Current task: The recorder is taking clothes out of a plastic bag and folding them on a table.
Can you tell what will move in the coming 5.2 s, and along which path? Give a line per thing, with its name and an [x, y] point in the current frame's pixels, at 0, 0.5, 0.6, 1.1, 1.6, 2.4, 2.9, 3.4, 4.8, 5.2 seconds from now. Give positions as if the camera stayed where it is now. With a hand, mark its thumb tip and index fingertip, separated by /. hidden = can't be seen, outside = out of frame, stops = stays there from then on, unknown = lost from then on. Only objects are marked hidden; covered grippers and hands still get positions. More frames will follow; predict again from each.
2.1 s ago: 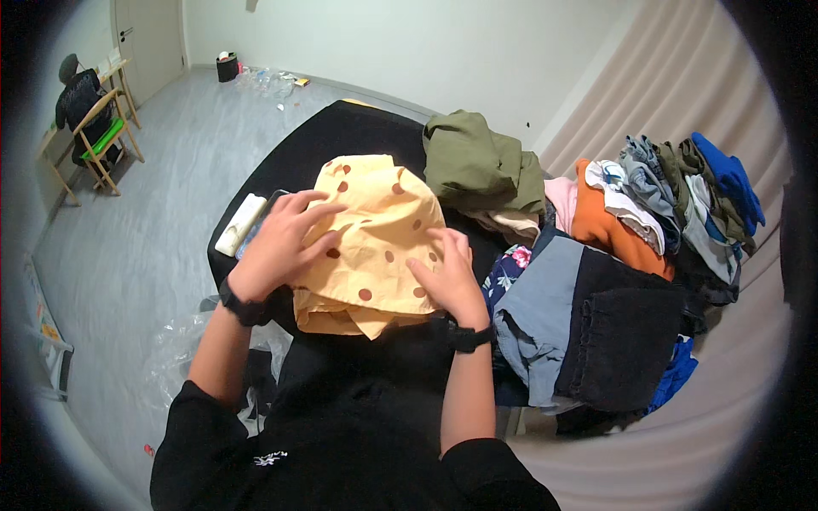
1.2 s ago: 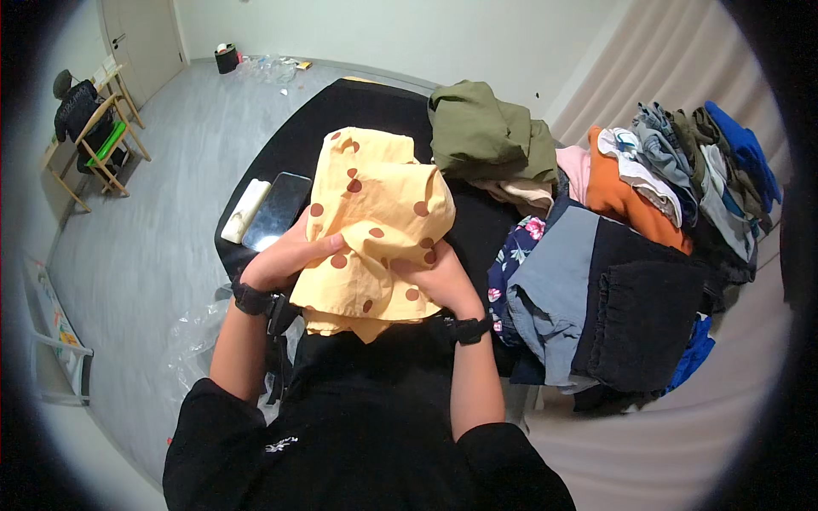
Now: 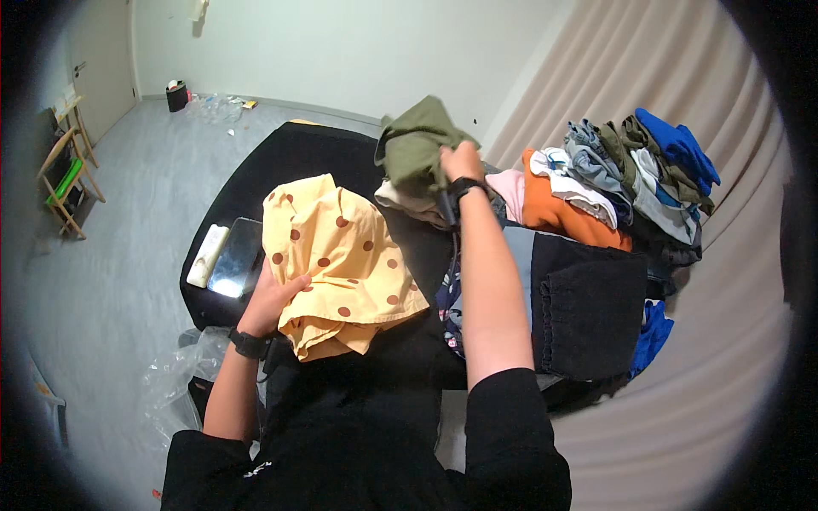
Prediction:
yellow polka-dot garment: [336, 266] [338, 264] [339, 265] [337, 263] [337, 260] [454, 160] stops
olive green garment: [422, 147] [449, 154] [441, 154] [431, 163] [430, 167] [406, 203] stops
left hand: [309, 279]/[296, 244] [309, 276]/[295, 242] [309, 277]/[296, 242] [310, 277]/[297, 243] [310, 277]/[297, 243] [436, 148]/[438, 145] [423, 145]/[430, 150] [410, 137]/[402, 138] [388, 105]/[396, 99] [381, 98]/[379, 91]
right hand: [445, 149]/[459, 150] [485, 171]/[502, 160] [479, 159]/[491, 135] [461, 169]/[467, 160] [441, 163]/[446, 148] [508, 153]/[513, 137] [468, 197]/[474, 159] [463, 184]/[473, 169] [267, 415]/[294, 418] [234, 415]/[242, 420]

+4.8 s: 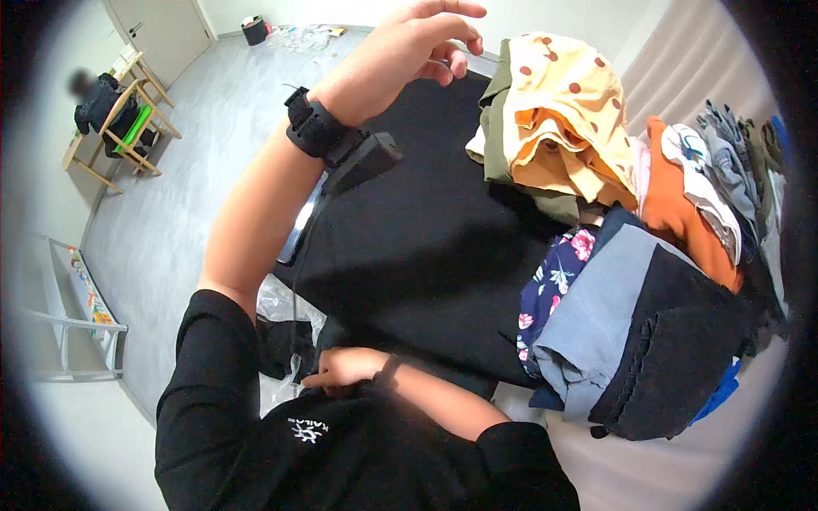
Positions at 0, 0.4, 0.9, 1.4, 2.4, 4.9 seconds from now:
left hand: [479, 28]/[493, 21] [468, 18]/[468, 11] [461, 41]/[469, 35] [329, 128]/[350, 118] [164, 247]/[161, 246] [344, 151]/[353, 139]
right hand: [306, 382]/[336, 384] [272, 377]/[282, 380] [239, 345]/[248, 359] [289, 341]/[293, 353] [262, 369]/[257, 325] [332, 303]/[322, 300]

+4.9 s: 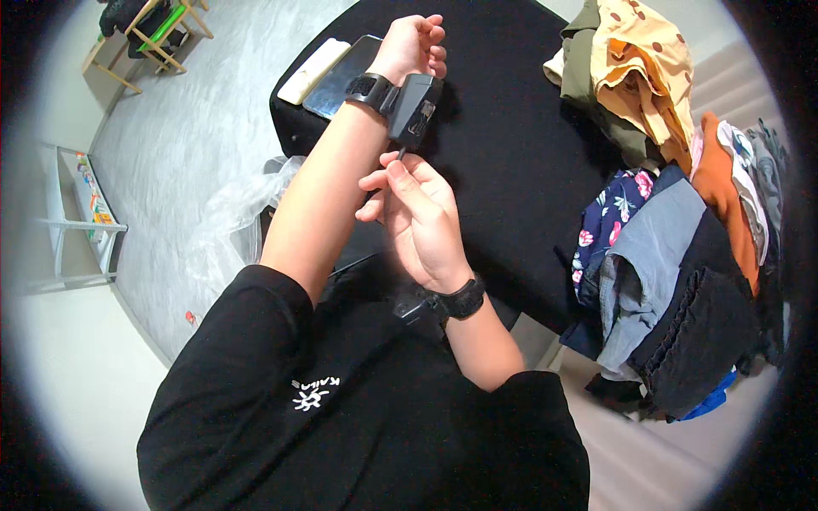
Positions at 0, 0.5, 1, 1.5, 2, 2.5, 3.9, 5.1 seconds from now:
clear plastic bag: [240, 224] [240, 224] [240, 224] [240, 224] [240, 224] [240, 224] [240, 224] [236, 195]
left hand: [430, 28]/[439, 21] [437, 19]/[448, 15] outside/[477, 7] [412, 10]/[440, 16] [365, 44]/[388, 52] [197, 129]/[211, 127] [285, 270]/[282, 268] [234, 268]/[232, 256]
right hand: [403, 159]/[388, 158] [395, 170]/[400, 158] [413, 174]/[430, 151] [389, 185]/[404, 159] [357, 223]/[357, 206] [355, 258]/[352, 239] [369, 227]/[362, 230] [363, 217]/[355, 218]

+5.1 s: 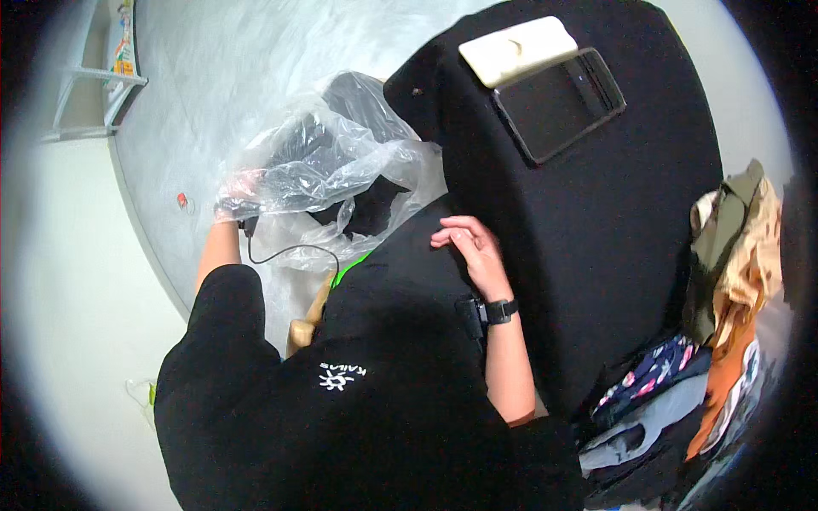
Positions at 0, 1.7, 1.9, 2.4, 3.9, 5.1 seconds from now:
clear plastic bag: [332, 172] [347, 104] [337, 111] [335, 116] [392, 261] [356, 167]
black garment: [362, 211] [362, 211] [362, 211] [362, 211] [329, 199] [372, 206]
left hand: [256, 182]/[258, 167] [343, 115]/[339, 113] [343, 128]/[339, 126] [346, 149]/[342, 147] [256, 113]/[251, 114] [371, 224]/[367, 220]
right hand: [456, 230]/[443, 223] [455, 241]/[445, 234] [455, 246]/[443, 245] [456, 225]/[444, 223] [421, 177]/[428, 155] [480, 200]/[470, 187]

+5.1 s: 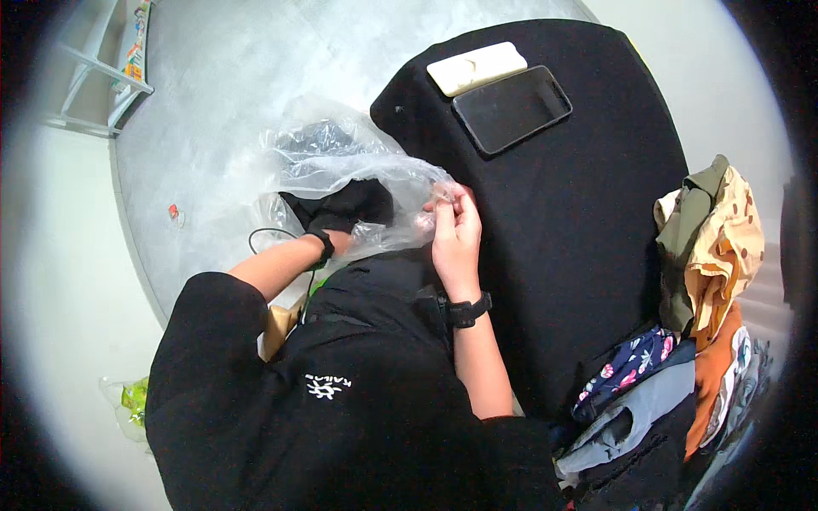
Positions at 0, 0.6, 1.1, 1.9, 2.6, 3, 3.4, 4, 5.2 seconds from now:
clear plastic bag: [339, 172] [333, 172] [315, 167] [343, 176] [330, 170] [331, 181] [326, 175] [328, 168] [320, 202]
left hand: [351, 243]/[348, 241] [334, 235]/[332, 230] [286, 113]/[279, 95] [328, 180]/[327, 173] [367, 228]/[367, 224] [361, 227]/[359, 225] [322, 170]/[321, 170] [302, 136]/[306, 136] [392, 167]/[387, 171]
right hand: [445, 199]/[437, 189] [440, 202]/[438, 189] [440, 200]/[442, 187] [447, 190]/[441, 175] [437, 192]/[436, 176] [441, 196]/[430, 175] [439, 183]/[430, 164] [458, 176]/[458, 152] [423, 302]/[424, 284]

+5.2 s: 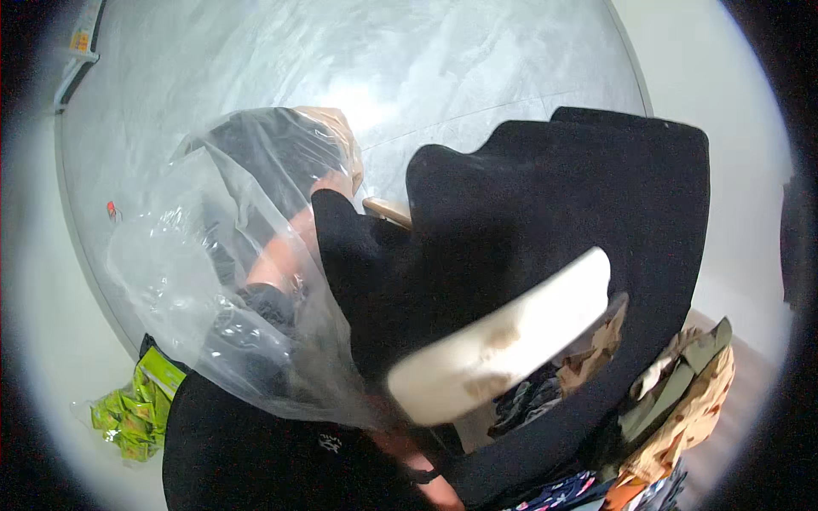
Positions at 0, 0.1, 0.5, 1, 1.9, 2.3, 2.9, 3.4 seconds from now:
clear plastic bag: [249, 262] [258, 264] [254, 272] [256, 268] [266, 252] [234, 340] [267, 464] [272, 447]
tan garment: [337, 138] [337, 138] [337, 138] [330, 142] [327, 155] [321, 200] [252, 229] [230, 243]
left hand: [346, 191]/[340, 193] [343, 187]/[337, 189] [322, 205]/[315, 204] [337, 181]/[329, 178] [318, 213]/[316, 205] [286, 185]/[284, 172] [217, 198]/[222, 169] [153, 217]/[163, 183]
right hand: [363, 423]/[366, 401] [368, 424]/[372, 403] [371, 417]/[375, 399] [376, 411]/[379, 397] [372, 394]/[374, 381] [373, 427]/[366, 417] [433, 482]/[397, 453] [455, 470]/[432, 429]

